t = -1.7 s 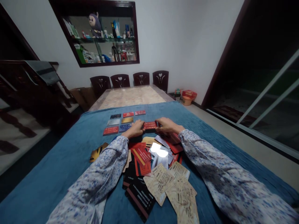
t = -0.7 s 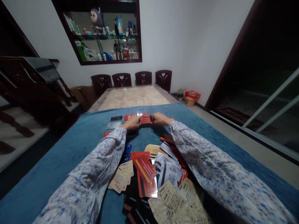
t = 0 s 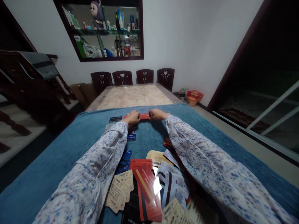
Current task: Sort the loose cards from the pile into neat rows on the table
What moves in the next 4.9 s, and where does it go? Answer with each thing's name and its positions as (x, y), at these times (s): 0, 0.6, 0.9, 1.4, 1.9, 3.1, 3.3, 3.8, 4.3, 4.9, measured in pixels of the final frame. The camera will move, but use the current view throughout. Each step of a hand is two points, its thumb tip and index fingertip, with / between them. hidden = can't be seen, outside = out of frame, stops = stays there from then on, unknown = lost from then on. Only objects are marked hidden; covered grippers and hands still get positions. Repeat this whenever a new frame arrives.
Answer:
left hand: (138, 120)/(140, 118) (138, 119)/(140, 117) (137, 119)/(139, 119) (138, 120)/(140, 118) (138, 120)/(139, 119) (138, 120)/(139, 117) (139, 121)/(140, 119) (144, 129)/(147, 127) (153, 135)/(156, 134) (161, 143)/(167, 136)
right hand: (150, 119)/(149, 116) (150, 118)/(149, 116) (150, 119)/(148, 116) (150, 119)/(148, 117) (151, 120)/(149, 118) (154, 116)/(151, 116) (157, 118)/(154, 118) (166, 124)/(161, 125) (174, 133)/(170, 133) (176, 143)/(176, 141)

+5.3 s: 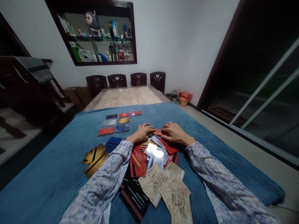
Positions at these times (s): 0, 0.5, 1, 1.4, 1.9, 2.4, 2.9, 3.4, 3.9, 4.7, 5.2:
red card with white text: (158, 133) (156, 132) (155, 130) (154, 129) (154, 128) (154, 127) (153, 127) (154, 127) (154, 127) (151, 127) (147, 125)
left hand: (151, 134)/(155, 132) (151, 134)/(153, 135) (149, 132)/(152, 133) (148, 129)/(151, 129) (146, 128)/(150, 126) (146, 130)/(150, 126) (147, 132)/(150, 124) (147, 132)/(150, 124) (147, 133)/(149, 127) (146, 132)/(147, 128) (142, 129)/(143, 125)
right hand: (160, 137)/(163, 135) (159, 136)/(160, 135) (160, 132)/(159, 133) (161, 129)/(158, 128) (162, 128)/(158, 125) (161, 129)/(158, 124) (159, 130)/(157, 123) (159, 131)/(157, 122) (160, 131)/(158, 127) (157, 130)/(157, 128) (153, 128)/(153, 125)

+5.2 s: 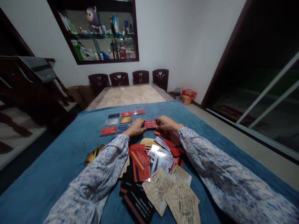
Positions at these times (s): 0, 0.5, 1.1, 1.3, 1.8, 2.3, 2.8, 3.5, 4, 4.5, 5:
red card with white text: (150, 124) (146, 122) (141, 115) (140, 113) stops
left hand: (145, 129)/(145, 124) (140, 126)/(141, 123) (135, 121)/(137, 117) (135, 118)/(136, 115) (134, 116)/(136, 114) (134, 116)/(135, 115) (134, 116)/(135, 115) (135, 116)/(136, 114) (135, 116)/(135, 113) (136, 117)/(137, 113) (140, 122)/(142, 117)
right hand: (157, 128)/(157, 125) (152, 126)/(152, 123) (146, 119)/(146, 117) (145, 117)/(145, 115) (145, 115)/(144, 112) (145, 115)/(143, 113) (145, 116)/(143, 114) (145, 116)/(143, 113) (146, 117)/(144, 112) (148, 112)/(146, 112) (153, 116)/(150, 117)

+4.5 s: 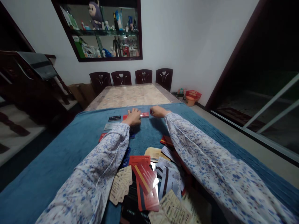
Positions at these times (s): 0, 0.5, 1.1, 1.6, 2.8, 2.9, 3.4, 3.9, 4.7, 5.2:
red card with white text: (166, 141) (166, 141) (166, 141) (166, 141) (166, 141) (166, 139) (163, 135) (161, 133) (160, 132) (159, 131)
left hand: (139, 120)/(140, 116) (144, 126)/(146, 121) (152, 137)/(156, 132) (157, 142)/(164, 136) (159, 142)/(162, 140) (157, 140)/(161, 139) (153, 136)/(157, 136) (152, 135)/(157, 130) (151, 137)/(155, 129) (151, 137)/(154, 129)
right hand: (153, 115)/(150, 114) (158, 120)/(154, 121) (169, 132)/(167, 131) (174, 140)/(173, 138) (171, 146)/(171, 144) (171, 144)/(169, 143) (171, 136)/(167, 136) (170, 133)/(166, 129) (168, 136)/(164, 127) (167, 137)/(164, 127)

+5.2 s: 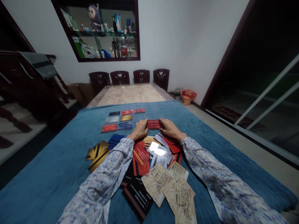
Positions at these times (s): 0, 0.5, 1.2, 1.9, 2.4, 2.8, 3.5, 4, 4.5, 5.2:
red card with white text: (154, 124) (154, 125) (148, 121) (142, 113) (139, 111) stops
left hand: (146, 129)/(149, 122) (147, 129)/(148, 124) (141, 125)/(143, 123) (135, 119)/(137, 115) (134, 115)/(136, 113) (135, 113)/(136, 112) (135, 114)/(136, 113) (135, 115)/(136, 113) (136, 115)/(137, 113) (135, 114)/(136, 110)
right hand: (160, 129)/(158, 121) (159, 129)/(157, 123) (155, 125)/(154, 122) (147, 117)/(145, 115) (145, 114)/(144, 112) (145, 113)/(144, 111) (144, 113)/(143, 112) (145, 114)/(143, 112) (145, 115)/(143, 113) (145, 114)/(143, 108)

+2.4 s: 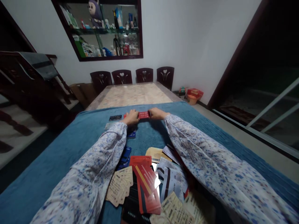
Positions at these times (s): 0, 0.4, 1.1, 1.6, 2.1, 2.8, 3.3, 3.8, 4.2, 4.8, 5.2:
left hand: (137, 119)/(139, 117) (138, 117)/(139, 115) (139, 118)/(140, 116) (138, 119)/(140, 116) (140, 118)/(140, 116) (139, 119)/(140, 113) (139, 124)/(141, 119) (143, 132)/(145, 129) (144, 140)/(145, 138) (153, 152)/(151, 149) (153, 150)/(151, 147)
right hand: (150, 118)/(149, 116) (150, 116)/(148, 114) (149, 116)/(148, 115) (149, 118)/(147, 115) (150, 118)/(148, 116) (150, 118)/(148, 111) (153, 120)/(151, 113) (155, 128)/(153, 124) (155, 138)/(154, 136) (158, 154)/(157, 148) (153, 150)/(154, 145)

